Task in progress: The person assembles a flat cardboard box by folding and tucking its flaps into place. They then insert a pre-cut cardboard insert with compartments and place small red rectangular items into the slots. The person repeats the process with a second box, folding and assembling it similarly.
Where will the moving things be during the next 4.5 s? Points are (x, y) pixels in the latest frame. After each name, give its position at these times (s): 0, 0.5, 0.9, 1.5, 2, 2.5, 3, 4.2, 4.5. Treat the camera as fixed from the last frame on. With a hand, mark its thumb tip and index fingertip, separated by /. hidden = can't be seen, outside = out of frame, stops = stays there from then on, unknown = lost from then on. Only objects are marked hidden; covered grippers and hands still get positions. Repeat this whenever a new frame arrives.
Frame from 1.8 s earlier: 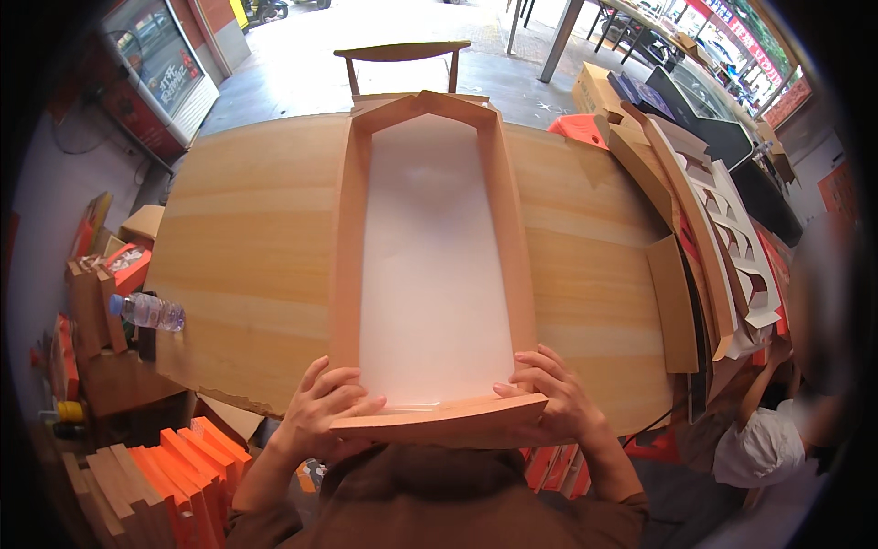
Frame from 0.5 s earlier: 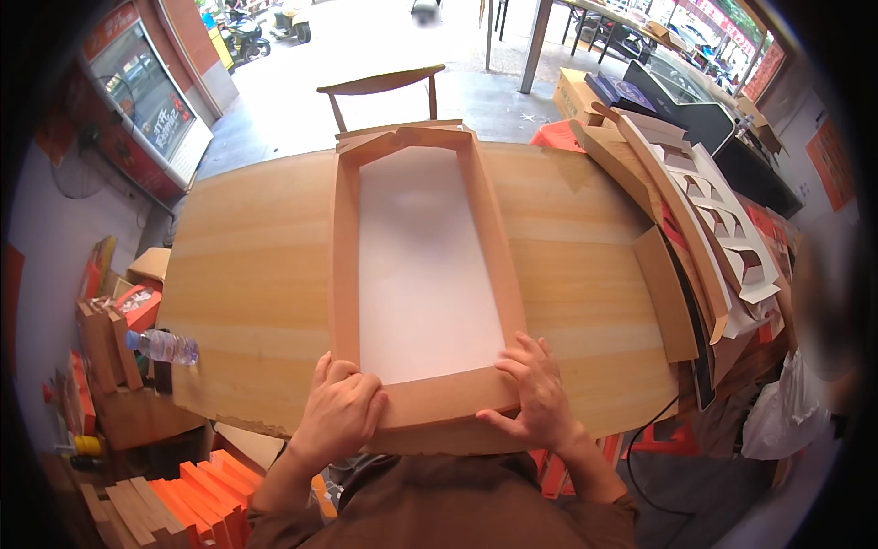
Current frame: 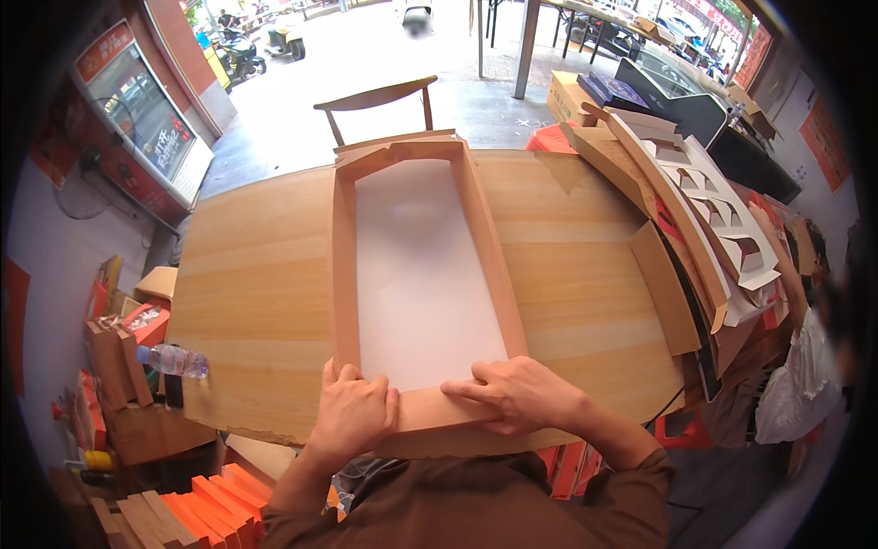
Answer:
large cardboard box tray with white base: (424, 281) (423, 278) (423, 278) (423, 276) (420, 273) (426, 276) (429, 279) (431, 318) (433, 312)
left hand: (393, 392)/(377, 396) (393, 386)/(382, 388) (393, 383)/(381, 389) (405, 389)/(385, 389) (415, 424)/(398, 417) (418, 425)/(398, 423) (422, 424)/(395, 417) (338, 210)/(325, 205) (365, 201)/(360, 201)
right hand: (482, 427)/(458, 385) (470, 425)/(458, 377) (438, 387)/(440, 380) (457, 428)/(444, 402) (469, 417)/(494, 406) (494, 410)/(501, 389) (508, 416)/(524, 391) (528, 451)/(529, 430) (534, 459)/(535, 427)

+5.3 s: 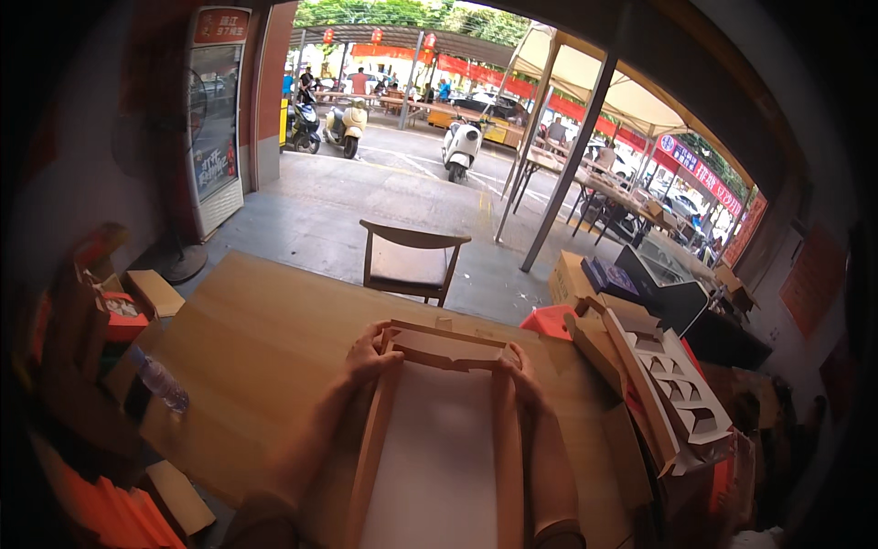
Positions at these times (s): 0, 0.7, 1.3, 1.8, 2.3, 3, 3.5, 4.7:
left hand: (400, 355)/(390, 325) (390, 345)/(393, 327) (382, 351)/(393, 329) (384, 356)/(394, 328) (392, 358)/(401, 339) (413, 365)/(424, 347) (414, 374)/(441, 351) (417, 370)/(416, 370)
right hand: (500, 360)/(510, 344) (490, 366)/(510, 348) (486, 367)/(502, 350) (485, 371)/(491, 356) (491, 368)/(492, 356) (497, 377)/(492, 355) (484, 384)/(478, 350) (463, 385)/(472, 353)

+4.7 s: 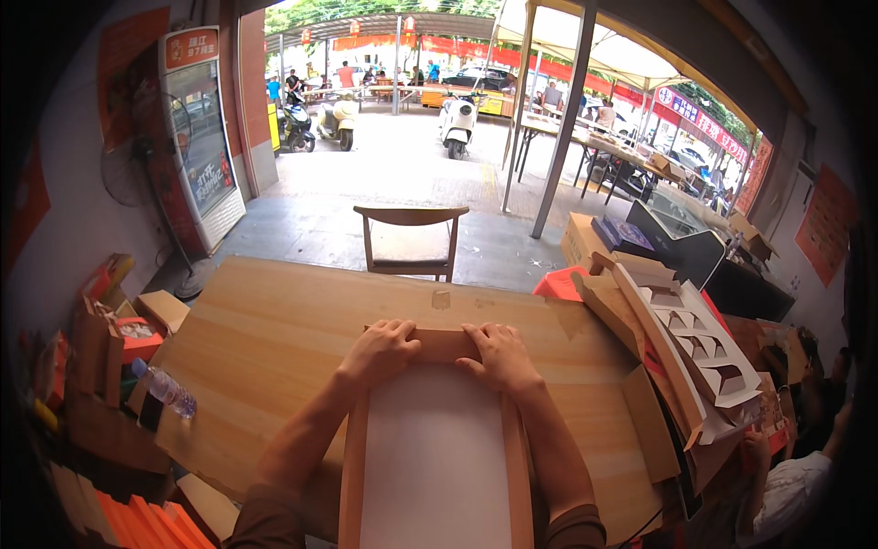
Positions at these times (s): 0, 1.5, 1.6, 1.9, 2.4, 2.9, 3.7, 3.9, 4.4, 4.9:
left hand: (410, 349)/(409, 349) (410, 359)/(410, 359) (411, 359)/(412, 359) (407, 357)/(409, 355) (406, 358)/(408, 358) (397, 351)/(402, 340) (366, 342)/(375, 340) (370, 341)/(377, 337) (376, 343)/(381, 345) (384, 344)/(386, 346)
right hand: (460, 360)/(467, 325) (464, 367)/(465, 327) (468, 368)/(467, 329) (468, 367)/(466, 334) (475, 368)/(472, 341) (497, 356)/(492, 342) (496, 356)/(493, 342) (509, 358)/(506, 347) (507, 356)/(505, 348) (504, 355)/(505, 355)

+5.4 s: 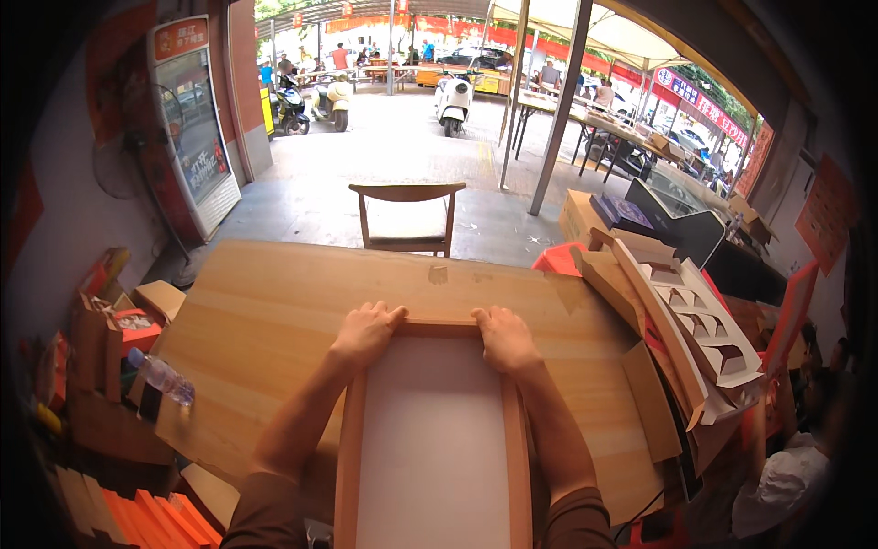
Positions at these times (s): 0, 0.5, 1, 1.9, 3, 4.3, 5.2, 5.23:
large cardboard box tray with white base: (435, 434) (445, 407) (439, 296) (445, 297) (427, 374) stops
cardboard insert with compartments: (697, 318) (697, 318) (697, 318) (697, 318) (713, 224) (433, 297) (431, 317) (433, 316)
left hand: (383, 330)/(397, 313) (366, 336)/(353, 283) (322, 323)/(314, 281) (430, 360)/(427, 343) (427, 407)/(420, 365) (322, 268)/(327, 261) (318, 289)/(319, 287) (319, 289)/(319, 287)
right hand: (491, 337)/(479, 317) (557, 327)/(556, 322) (553, 326)/(557, 305) (569, 282)/(589, 259) (780, 319)/(781, 316) (560, 305)/(563, 287) (553, 308)/(542, 297) (553, 308)/(543, 297)

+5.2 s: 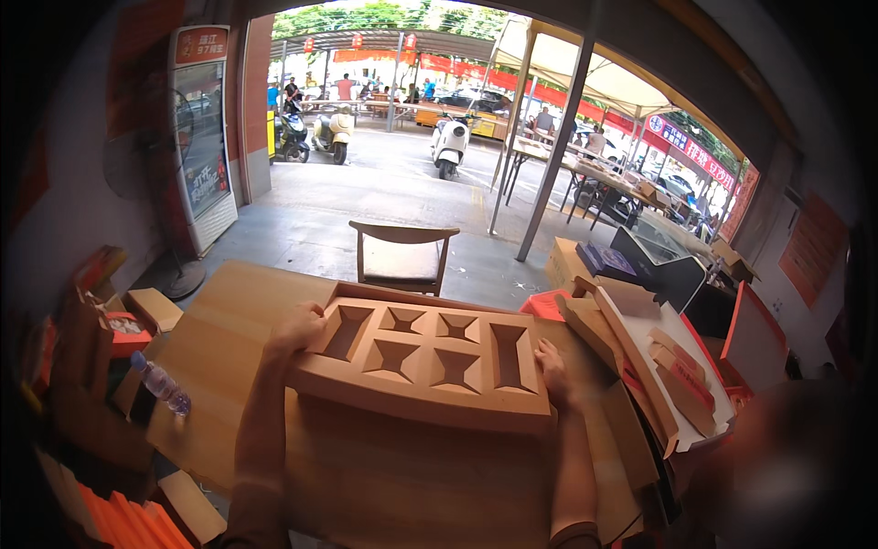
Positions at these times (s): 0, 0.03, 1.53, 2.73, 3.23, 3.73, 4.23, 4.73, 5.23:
large cardboard box tray with white base: (418, 406) (418, 406) (425, 369) (427, 351) (429, 347) (404, 379) (391, 398) (416, 399) (438, 369)
cardboard insert with compartments: (425, 354) (428, 354) (428, 351) (429, 352) (430, 351) (406, 381) (393, 399) (418, 401) (441, 370)
left hand: (321, 319)/(321, 317) (322, 319)/(321, 317) (322, 371)/(309, 345) (340, 393)/(336, 373) (345, 399)/(345, 374) (311, 380)/(307, 369) (347, 414)/(350, 388) (354, 424)/(354, 399) (326, 410)/(346, 396)
right hand: (539, 350)/(529, 340) (539, 350)/(531, 340) (522, 416)/(526, 359) (498, 400)/(496, 384) (447, 408)/(457, 383) (476, 398)/(474, 367) (456, 402)/(454, 381) (482, 414)/(489, 392) (446, 440)/(468, 426)

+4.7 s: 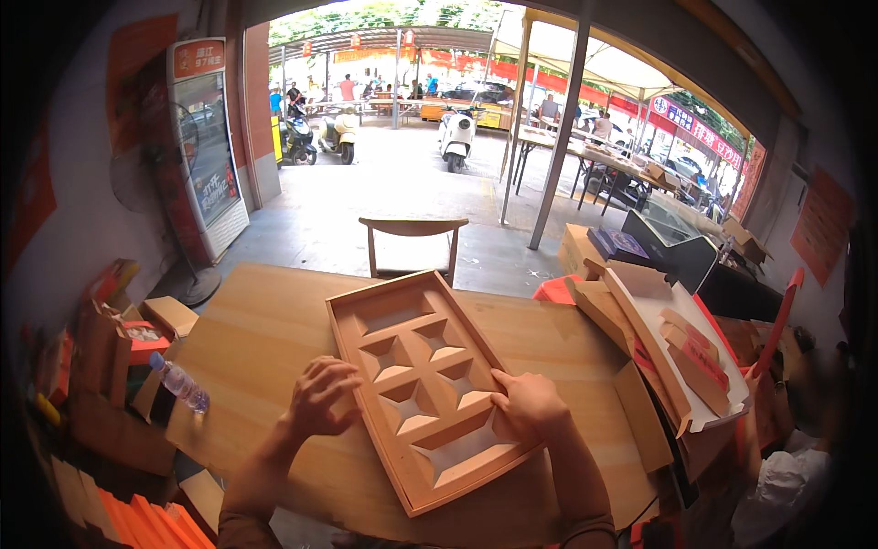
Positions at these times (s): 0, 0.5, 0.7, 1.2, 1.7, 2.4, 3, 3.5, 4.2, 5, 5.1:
large cardboard box tray with white base: (428, 387) (448, 355) (447, 347) (427, 333) (412, 327) (416, 345) (362, 344) stops
cardboard insert with compartments: (428, 387) (448, 355) (447, 347) (426, 334) (411, 328) (414, 348) (357, 343) stops
small red and brown carton: (697, 346) (697, 346) (697, 346) (697, 346) (697, 346) (724, 303) (464, 345) (437, 303) (456, 331) (455, 356) (453, 356)
left hand: (365, 412)/(364, 387) (339, 400)/(357, 385) (377, 429)/(384, 408) (338, 403)/(350, 389) (350, 393)/(351, 371) (352, 392)/(339, 378) (465, 406)/(417, 276) (453, 333)/(399, 274) (454, 333)/(442, 301) (445, 335)/(459, 320) (445, 341)/(462, 324)
right hand: (492, 398)/(500, 376) (457, 425)/(479, 411) (411, 469)/(400, 438) (550, 361)/(561, 324) (678, 388)/(706, 350) (705, 340)/(735, 312) (488, 418)/(463, 336) (456, 352)/(474, 289) (457, 362)/(481, 299) (452, 372)/(477, 288) (450, 372)/(471, 292)

